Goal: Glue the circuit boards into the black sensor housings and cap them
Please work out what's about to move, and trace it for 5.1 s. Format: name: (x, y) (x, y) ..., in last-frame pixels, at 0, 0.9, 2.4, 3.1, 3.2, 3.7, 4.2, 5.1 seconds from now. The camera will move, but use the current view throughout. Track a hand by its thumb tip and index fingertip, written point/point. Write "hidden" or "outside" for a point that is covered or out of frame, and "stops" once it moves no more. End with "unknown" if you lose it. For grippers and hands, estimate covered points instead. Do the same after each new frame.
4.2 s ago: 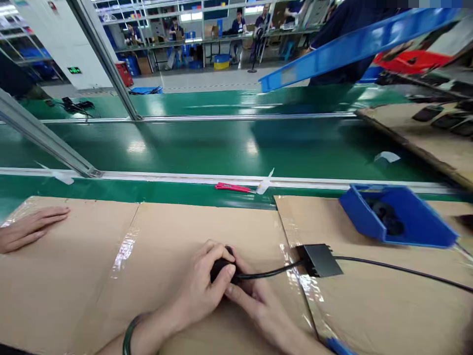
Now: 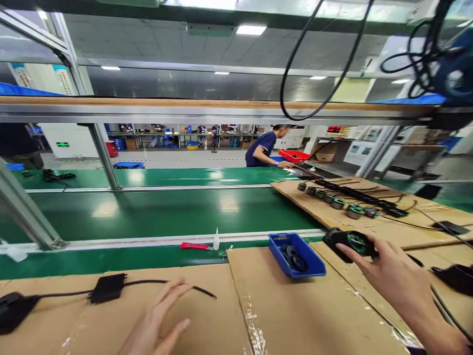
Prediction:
black sensor housing with cable: (350, 245) (171, 322) (175, 328) (175, 330) stops
small white glue bottle: (217, 241) (217, 241) (219, 302) (212, 303) (211, 307) (201, 315) (196, 317) (194, 323)
left hand: (181, 316)/(188, 284) (170, 308)/(178, 302) (184, 354)/(187, 306) (186, 353)/(186, 306) (186, 351)/(186, 307) (182, 348)/(187, 307) (176, 348)/(187, 309) (177, 351)/(186, 309)
right hand: (337, 240)/(356, 235) (263, 354)/(255, 318) (219, 302)/(222, 298) (211, 306)/(211, 297) (210, 314)/(208, 300) (200, 324)/(197, 309) (197, 323)/(194, 310) (196, 329)/(191, 315)

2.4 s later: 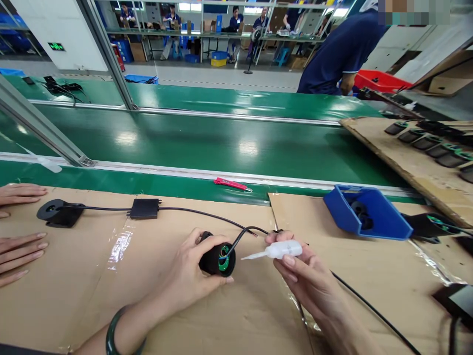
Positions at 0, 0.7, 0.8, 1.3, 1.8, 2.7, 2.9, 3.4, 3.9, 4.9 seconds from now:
black sensor housing with cable: (217, 256) (218, 257) (217, 257) (217, 257) (217, 257) (218, 258) (219, 259) (218, 258) (219, 260) (227, 269)
small white glue bottle: (281, 250) (279, 254) (278, 258) (267, 266) (262, 268) (260, 274) (261, 275) (260, 272) (281, 260) (255, 273)
left hand: (229, 278)/(232, 242) (229, 276)/(230, 242) (229, 274)/(230, 242) (224, 271)/(230, 242) (218, 269)/(230, 243) (219, 271)/(230, 244) (220, 271)/(231, 244) (217, 271)/(230, 246) (240, 292)/(227, 249) (241, 305)/(228, 255)
right hand: (283, 252)/(279, 244) (276, 256)/(272, 245) (272, 262)/(269, 247) (260, 270)/(257, 256) (258, 271)/(254, 258) (257, 275)/(252, 262) (257, 277)/(251, 265) (258, 277)/(253, 264) (284, 265)/(281, 250) (252, 276)/(252, 260)

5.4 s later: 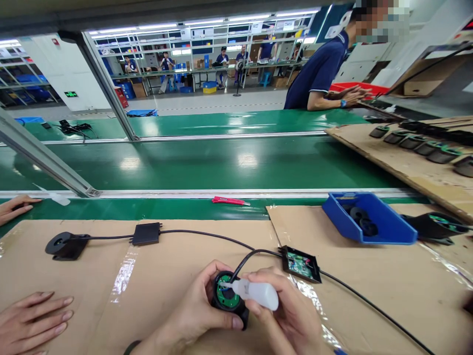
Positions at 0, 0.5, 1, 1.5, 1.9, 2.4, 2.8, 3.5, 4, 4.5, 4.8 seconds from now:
black sensor housing with cable: (229, 294) (228, 296) (223, 288) (221, 279) (219, 281) (221, 283) (220, 279) (222, 282) (223, 279) stops
small white glue bottle: (256, 293) (257, 286) (307, 225) (258, 195) stops
round black cap: hidden hidden hidden hidden hidden hidden hidden (251, 344) (214, 268) (223, 273) (224, 274)
left hand: (246, 336)/(232, 279) (246, 338)/(232, 279) (232, 309)/(229, 276) (222, 295)/(222, 266) (224, 303)/(227, 266) (227, 300)/(227, 270) (221, 296)/(223, 260) (239, 349)/(242, 303) (214, 282)/(219, 262) (220, 288)/(229, 283) (224, 292)/(233, 283)
right hand: (252, 299)/(248, 282) (255, 294)/(252, 278) (302, 224)/(307, 219) (254, 189)/(254, 191) (253, 223)/(251, 219) (254, 274)/(257, 284) (336, 212)/(337, 222) (274, 344)/(270, 305) (247, 275)/(239, 274) (249, 276)/(241, 279) (254, 276)/(242, 274)

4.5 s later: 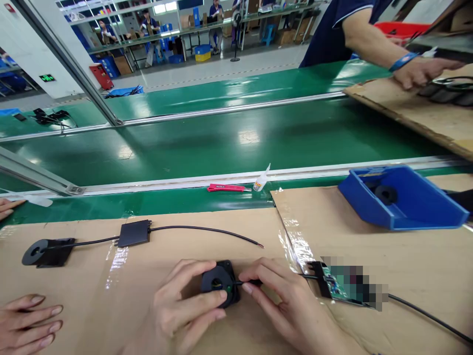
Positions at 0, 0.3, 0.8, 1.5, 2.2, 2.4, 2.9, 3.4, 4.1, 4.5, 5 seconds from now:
black sensor housing with cable: (221, 284) (221, 282) (222, 281) (222, 279) (223, 283) (224, 289) (230, 296) (230, 301) (223, 297) stops
round black cap: (217, 283) (219, 282) (220, 282) (220, 280) (219, 281) (221, 288) (229, 300) (230, 302) (223, 297) stops
left hand: (215, 301)/(225, 296) (220, 303)/(230, 294) (218, 301)/(229, 296) (225, 304)/(228, 292) (217, 297)/(231, 291) (218, 302)/(236, 303) (225, 280)/(239, 266) (230, 291)/(235, 260) (235, 292)/(236, 275) (230, 308)/(234, 272) (231, 310)/(232, 270)
right hand: (250, 281)/(241, 285) (256, 282)/(241, 281) (259, 285)/(243, 283) (260, 285)/(243, 282) (264, 322)/(246, 299) (241, 311)/(228, 272) (236, 302)/(223, 269) (231, 309)/(219, 268) (225, 301)/(218, 263) (224, 306)/(214, 265) (220, 317)/(216, 264)

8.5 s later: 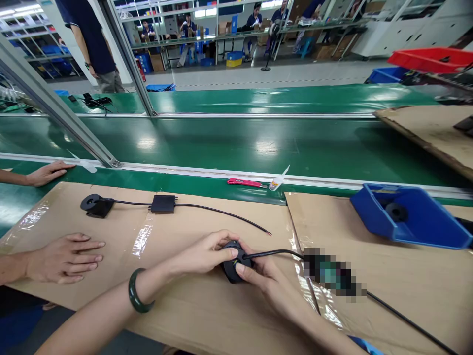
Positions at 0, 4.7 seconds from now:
left hand: (240, 254)/(244, 244) (297, 265)/(285, 223)
right hand: (235, 263)/(227, 241) outside

